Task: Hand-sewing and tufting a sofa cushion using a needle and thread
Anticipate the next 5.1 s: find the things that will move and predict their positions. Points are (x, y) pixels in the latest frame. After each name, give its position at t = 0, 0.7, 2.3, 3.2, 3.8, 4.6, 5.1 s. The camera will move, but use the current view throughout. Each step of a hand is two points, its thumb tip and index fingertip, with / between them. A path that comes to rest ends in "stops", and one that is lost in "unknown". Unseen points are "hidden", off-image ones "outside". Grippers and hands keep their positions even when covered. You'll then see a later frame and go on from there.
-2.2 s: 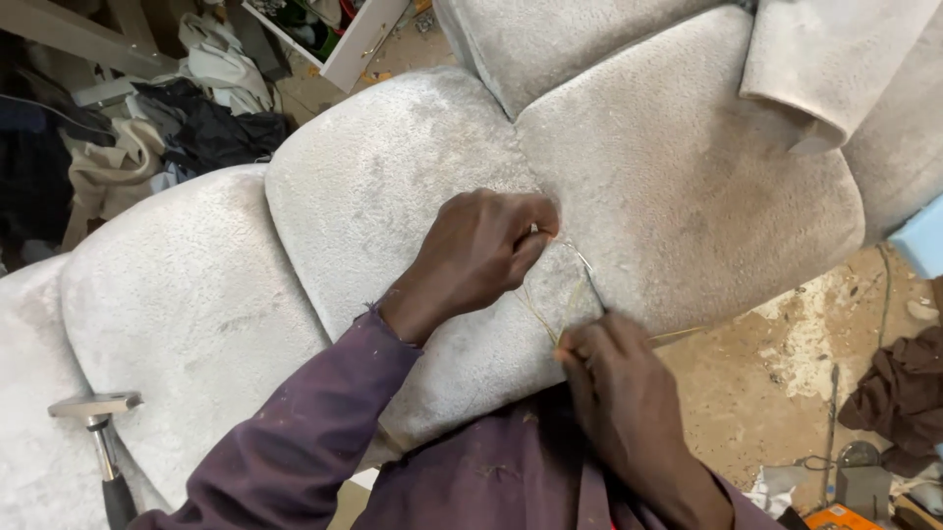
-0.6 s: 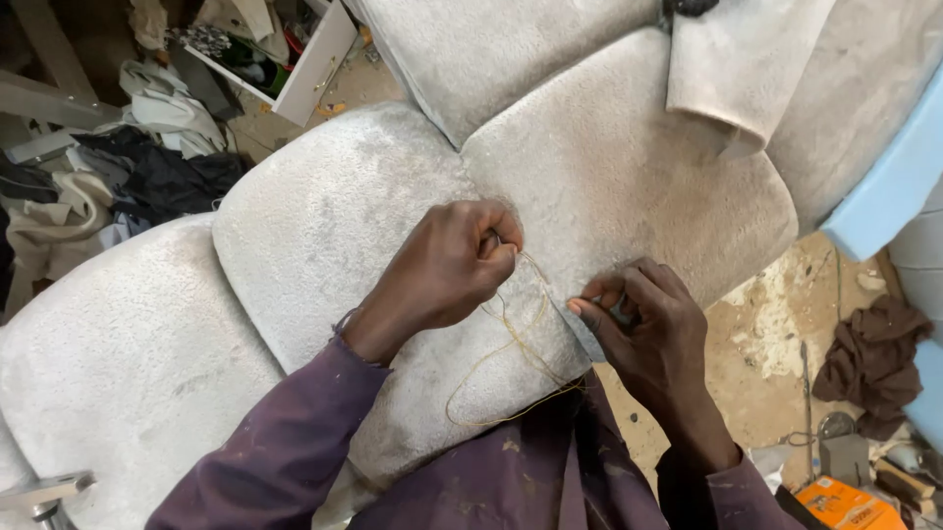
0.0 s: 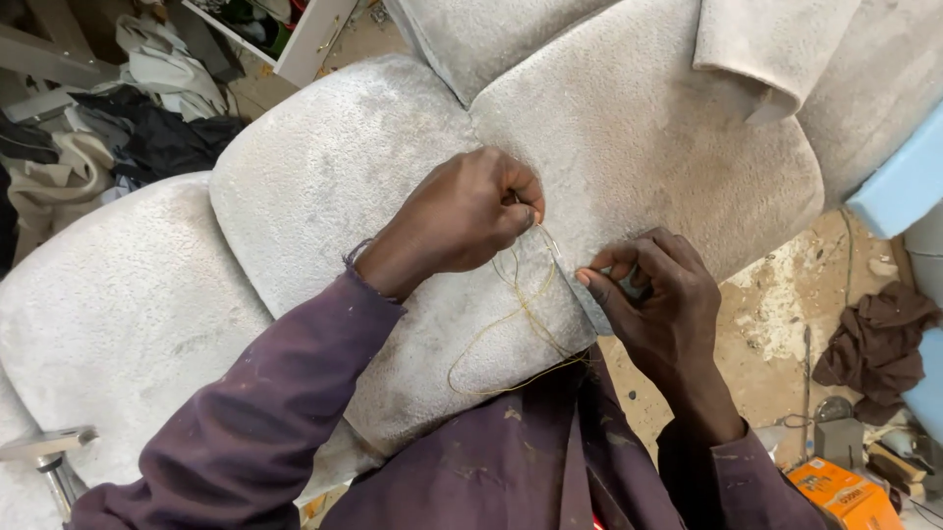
curved metal needle: (544, 236) (545, 254) (575, 371) outside (458, 283) (498, 246) (503, 241)
yellow thread: (519, 312) (506, 317) (557, 297) (436, 411) (281, 383) (252, 359) (251, 348)
left hand: (527, 210)/(542, 220) (513, 241)/(508, 249) (539, 384)/(561, 400) (1, 383)/outside (425, 289)/(445, 281) (511, 245)/(512, 237) (512, 241)/(508, 246)
right hand: (581, 269)/(599, 265) (578, 290)/(578, 262) (662, 343)/(617, 344) (591, 338)/(565, 362) (617, 382)/(594, 404) (461, 362)/(458, 371) (450, 349)/(454, 360)

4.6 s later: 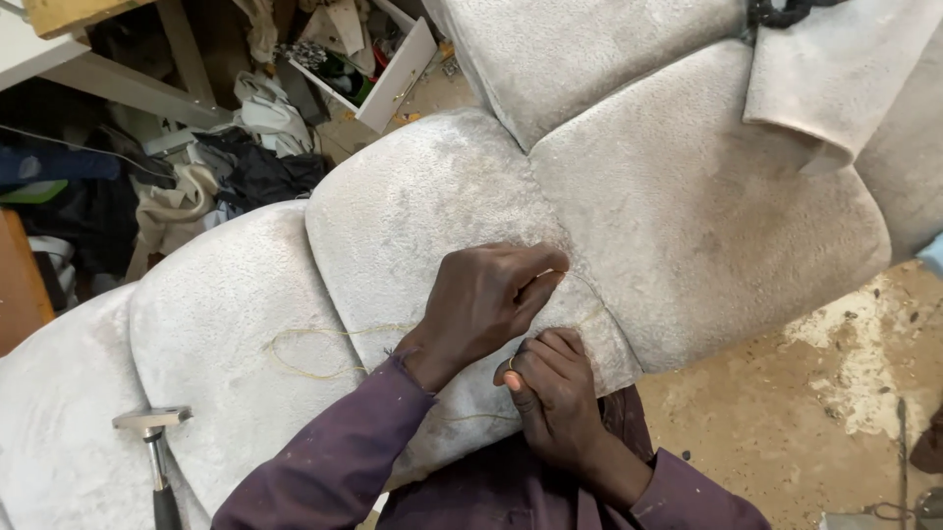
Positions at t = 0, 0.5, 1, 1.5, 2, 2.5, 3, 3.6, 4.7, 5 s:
curved metal needle: (550, 272) (554, 268) (566, 273) (577, 277) (588, 281) (585, 274) (583, 274) (559, 287) (572, 287) (601, 322)
yellow thread: (332, 353) (333, 342) (339, 337) (342, 337) (352, 332) (351, 341) (362, 339) (351, 341) (476, 401) (473, 398)
left hand: (561, 273)/(563, 266) (563, 268)/(559, 273) (583, 272)/(576, 294) (581, 268)/(566, 283) (573, 279)/(574, 292) (572, 272)/(583, 282) (578, 279)/(591, 286) (552, 307)/(560, 288) (566, 282)/(529, 289) (574, 274)/(557, 298)
right hand: (510, 374)/(505, 386) (500, 361)/(502, 375) (499, 356)/(496, 358) (514, 369)/(514, 381) (491, 364)/(499, 369) (488, 366)/(497, 362) (491, 367)/(498, 366) (483, 373)/(491, 371) (487, 516)/(458, 455) (680, 396)/(663, 375)

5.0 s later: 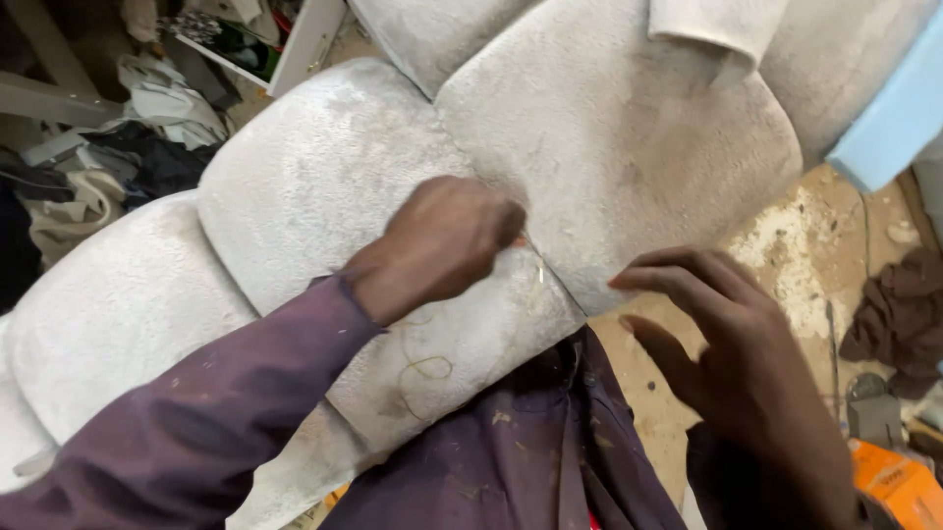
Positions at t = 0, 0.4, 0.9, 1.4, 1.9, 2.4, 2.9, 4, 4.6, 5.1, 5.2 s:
curved metal needle: (539, 269) (541, 258) (620, 302) (713, 355) (129, 345) (497, 277) (523, 244) (530, 242) stops
yellow thread: (420, 368) (420, 363) (410, 314) (487, 286) (474, 366) (536, 346) (525, 339) (506, 346) (481, 349) stops
left hand: (507, 224)/(492, 251) (510, 231)/(514, 217) (570, 342)/(585, 318) (620, 404)/(628, 395) (202, 354)/(237, 347) (484, 283)/(486, 277) (494, 262)/(498, 251) (503, 241)/(511, 241) (507, 241)/(516, 239) (508, 219)/(520, 240) (518, 222)/(519, 243)
right hand: (619, 330)/(600, 312) (541, 306)/(536, 311) (592, 338)/(581, 364) (715, 345)/(688, 316) (724, 293)/(701, 320) (628, 296)/(641, 272) (588, 268)/(595, 266) (592, 274)/(597, 275) (535, 359)/(541, 362) (600, 294)/(598, 295) (602, 279)/(595, 296)

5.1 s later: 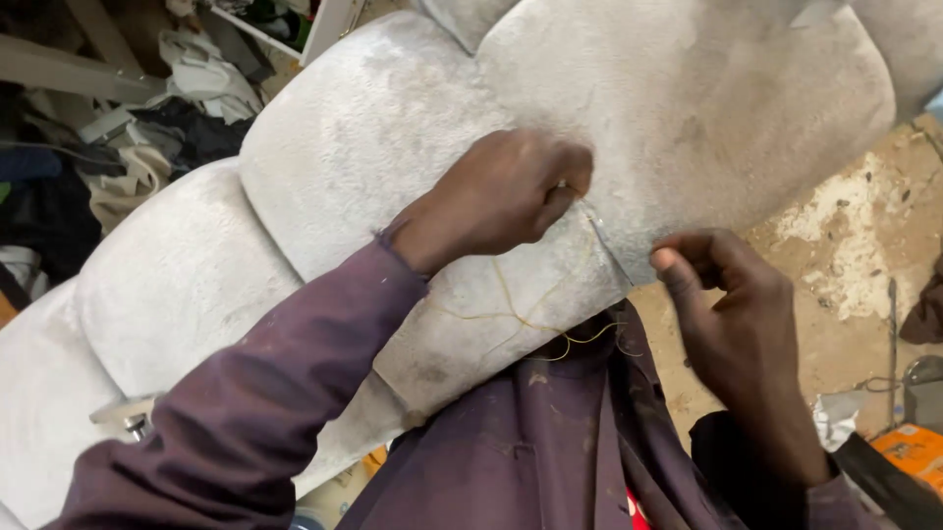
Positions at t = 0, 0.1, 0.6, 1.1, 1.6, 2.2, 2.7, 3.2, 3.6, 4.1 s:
curved metal needle: (582, 200) (580, 205) (605, 251) (598, 235) hidden hidden (310, 243) (604, 205) (611, 210) (591, 201)
yellow thread: (519, 318) (515, 317) (536, 332) (533, 320) (563, 344) (560, 334) (493, 332) (504, 331) stops
left hand: (553, 180)/(564, 202) (563, 183)/(564, 206) (540, 191)/(549, 235) (581, 198)/(556, 218) (665, 330)/(675, 322) (409, 404)/(419, 413) (319, 242)/(316, 225) (579, 197)/(569, 209) (588, 197)/(572, 215) (577, 205)/(574, 207)
right hand: (650, 259)/(648, 260) (652, 244)/(643, 262) (649, 250)/(637, 278) (609, 244)/(607, 285) (668, 329)/(690, 373) (674, 258)/(628, 265) (648, 322)/(618, 332) (559, 327)/(532, 315) (551, 321)/(531, 307) (544, 320)/(529, 301)

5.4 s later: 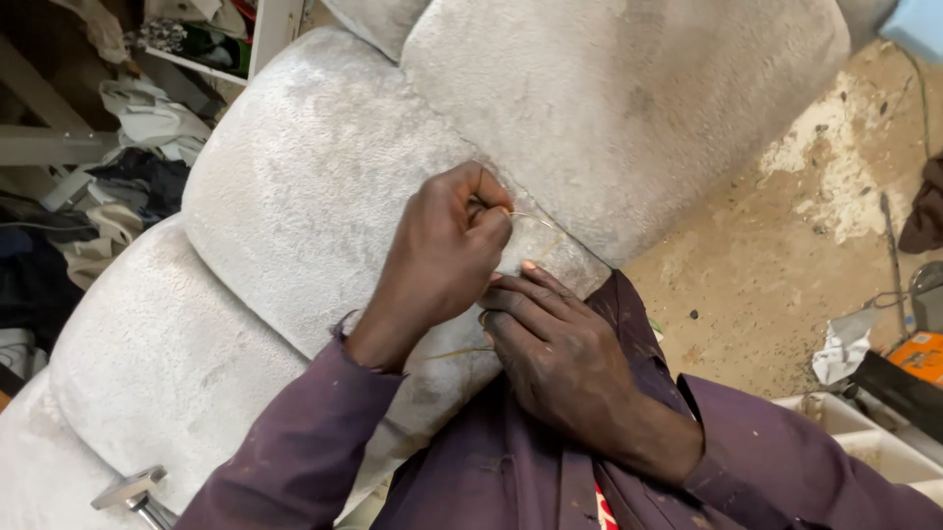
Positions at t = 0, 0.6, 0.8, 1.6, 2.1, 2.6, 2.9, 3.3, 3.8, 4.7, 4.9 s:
curved metal needle: (517, 215) (525, 215) (526, 218) (556, 263) (574, 290) (642, 308) (674, 317) (504, 413) (518, 348) (540, 242) (540, 239)
yellow thread: (460, 352) (463, 361) (463, 359) (479, 373) (487, 380) (411, 288) (465, 285) (596, 384) (598, 341) (578, 333) (578, 332)
left hand: (494, 221)/(509, 225) (504, 224)/(516, 225) (509, 227)/(520, 230) (524, 239)/(527, 223) (548, 231)/(549, 246) (618, 293)/(616, 278) (652, 318)/(679, 299) (535, 461)/(570, 476) (504, 338)/(534, 311) (516, 261)/(521, 248) (514, 262)/(520, 250)
right hand: (491, 329)/(479, 318) (498, 331)/(482, 320) (499, 330)/(482, 317) (478, 467)/(446, 429) (596, 272)/(594, 273) (611, 301)/(642, 329) (689, 337)/(693, 380) (692, 246)/(635, 251) (789, 242)/(763, 233) (611, 215)/(615, 214) (611, 215)/(617, 216)

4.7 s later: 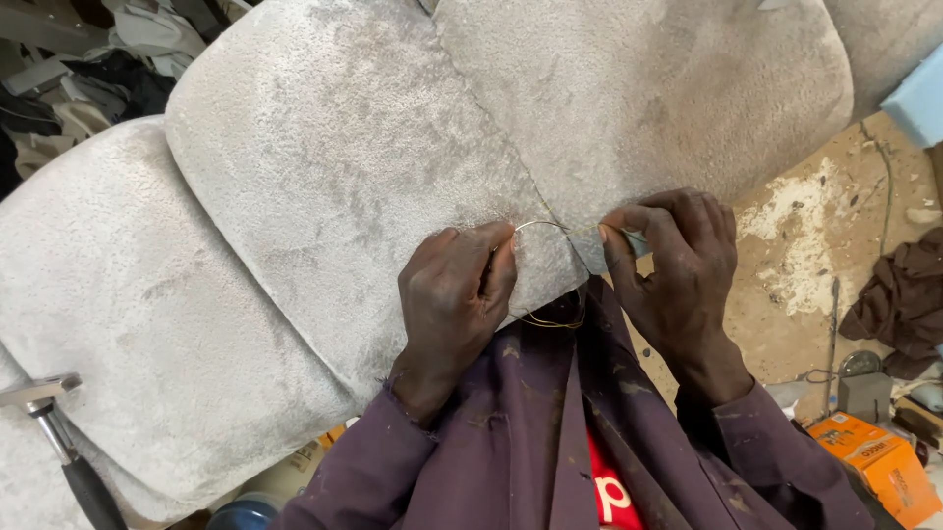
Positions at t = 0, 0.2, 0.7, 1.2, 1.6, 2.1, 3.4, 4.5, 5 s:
curved metal needle: (538, 222) (539, 220) (539, 222) (542, 217) (544, 203) (557, 210) hidden (345, 416) (492, 343)
yellow thread: (553, 322) (553, 322) (552, 321) (544, 319) (528, 308) (511, 285) (505, 340) (522, 389) (505, 408)
left hand: (510, 236)/(517, 224) (508, 237)/(516, 226) (511, 235)/(517, 227) (516, 224)/(527, 213) (521, 210)/(534, 213) (532, 204)/(544, 211) (619, 296)/(618, 283) (382, 426)/(408, 424) (437, 363)/(446, 338)
right hand: (608, 217)/(613, 217) (608, 217)/(614, 219) (606, 215)/(611, 218) (606, 216)/(611, 218) (604, 216)/(611, 218) (550, 323)/(565, 311) (605, 301)/(617, 335) (614, 305)/(590, 307) (531, 326)/(516, 314)

